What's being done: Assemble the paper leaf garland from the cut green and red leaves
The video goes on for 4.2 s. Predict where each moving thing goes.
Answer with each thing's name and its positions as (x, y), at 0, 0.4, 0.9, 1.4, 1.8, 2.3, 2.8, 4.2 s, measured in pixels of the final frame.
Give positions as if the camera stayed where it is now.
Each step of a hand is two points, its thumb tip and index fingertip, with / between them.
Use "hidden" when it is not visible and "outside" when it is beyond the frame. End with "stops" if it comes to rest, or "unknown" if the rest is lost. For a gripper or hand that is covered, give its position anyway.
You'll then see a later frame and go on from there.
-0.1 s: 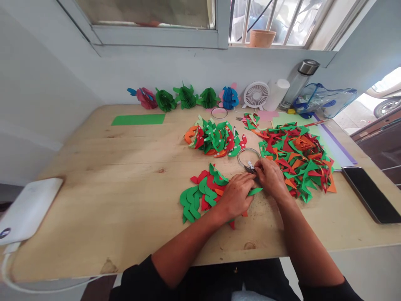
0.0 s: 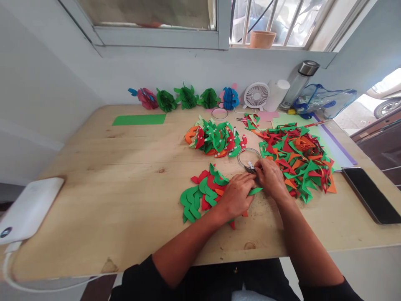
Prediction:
green wavy paper leaf cutout: (255, 191) (256, 190) (253, 186) (244, 177) (255, 198) (262, 206) (256, 202) (243, 180)
left hand: (252, 195)/(257, 191) (253, 192)/(259, 187) (251, 188)/(256, 188) (247, 180)/(249, 175) (255, 197)/(261, 192) (261, 205)/(265, 200) (258, 201)/(263, 197) (248, 184)/(244, 164)
right hand: (257, 168)/(256, 170) (257, 169)/(255, 170) (260, 163)/(260, 164) (254, 165)/(254, 165) (250, 171)/(251, 161) (254, 184)/(246, 167) (259, 176)/(257, 159) (248, 171)/(250, 156)

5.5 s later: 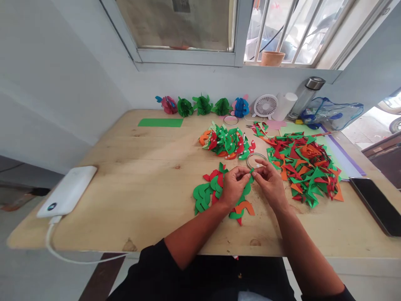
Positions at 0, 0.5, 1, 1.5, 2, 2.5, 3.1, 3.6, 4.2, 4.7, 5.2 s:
right hand: (252, 173)/(254, 161) (255, 171)/(254, 170) (254, 172)/(253, 170) (254, 171)/(252, 171) (254, 172)/(251, 172) stops

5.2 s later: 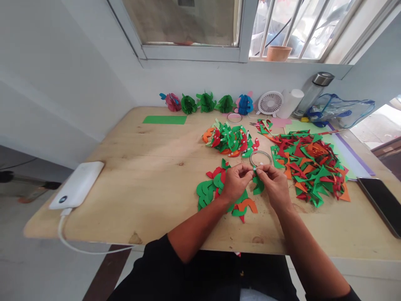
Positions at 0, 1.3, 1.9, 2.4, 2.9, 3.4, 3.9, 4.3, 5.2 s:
green wavy paper leaf cutout: (258, 184) (257, 184) (259, 186) (261, 182) (251, 174) (261, 183) (262, 183) (263, 183) (264, 180)
left hand: (254, 173)/(253, 172) (252, 172)/(254, 174) (253, 173)/(255, 175) (261, 180)/(261, 182) (251, 169)/(249, 171) (259, 182)/(259, 185) (259, 184)/(260, 188) (259, 183)/(261, 187) (260, 181)/(262, 185)
right hand: (257, 171)/(256, 172) (258, 171)/(257, 168) (257, 170)/(258, 174) (265, 167)/(263, 171) (269, 169)/(266, 167) (266, 168)/(263, 167) stops

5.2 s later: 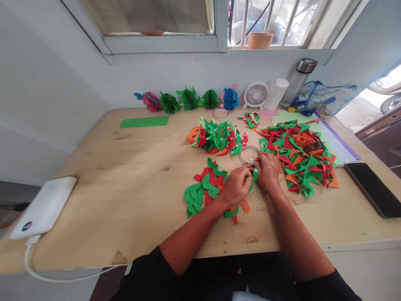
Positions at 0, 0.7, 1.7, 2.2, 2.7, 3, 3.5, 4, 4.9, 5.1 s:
green wavy paper leaf cutout: (254, 177) (255, 175) (255, 176) (254, 176) (250, 172) (243, 168) (242, 164) stops
left hand: (250, 179)/(253, 182) (251, 179)/(252, 182) (250, 178)/(253, 181) (250, 178)/(252, 182) (247, 173)/(247, 175) (243, 169)/(241, 166) (240, 166)/(242, 163) (245, 169)/(243, 167) (241, 169)/(244, 169) (241, 170)/(244, 170)
right hand: (256, 163)/(255, 164) (258, 161)/(256, 162) (256, 160)/(253, 162) (256, 160)/(254, 162) (263, 155)/(261, 157) (255, 162)/(255, 163) (247, 168)/(247, 169) stops

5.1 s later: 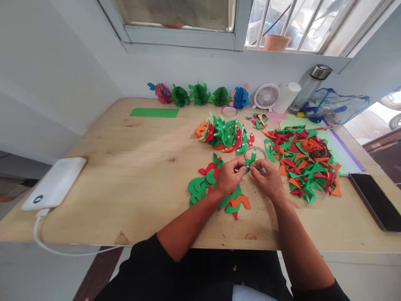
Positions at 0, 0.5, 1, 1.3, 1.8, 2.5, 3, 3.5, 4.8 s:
green wavy paper leaf cutout: (249, 161) (250, 161) (250, 161) (249, 161) (250, 162) (245, 157) (246, 157) (247, 157) (248, 151)
right hand: (251, 168)/(251, 171) (251, 168)/(251, 171) (251, 168)/(250, 171) (253, 166)/(250, 169) (251, 166)/(253, 171) (263, 163)/(260, 160) (259, 162)/(256, 161) (259, 160)/(257, 162) (251, 164)/(250, 166)

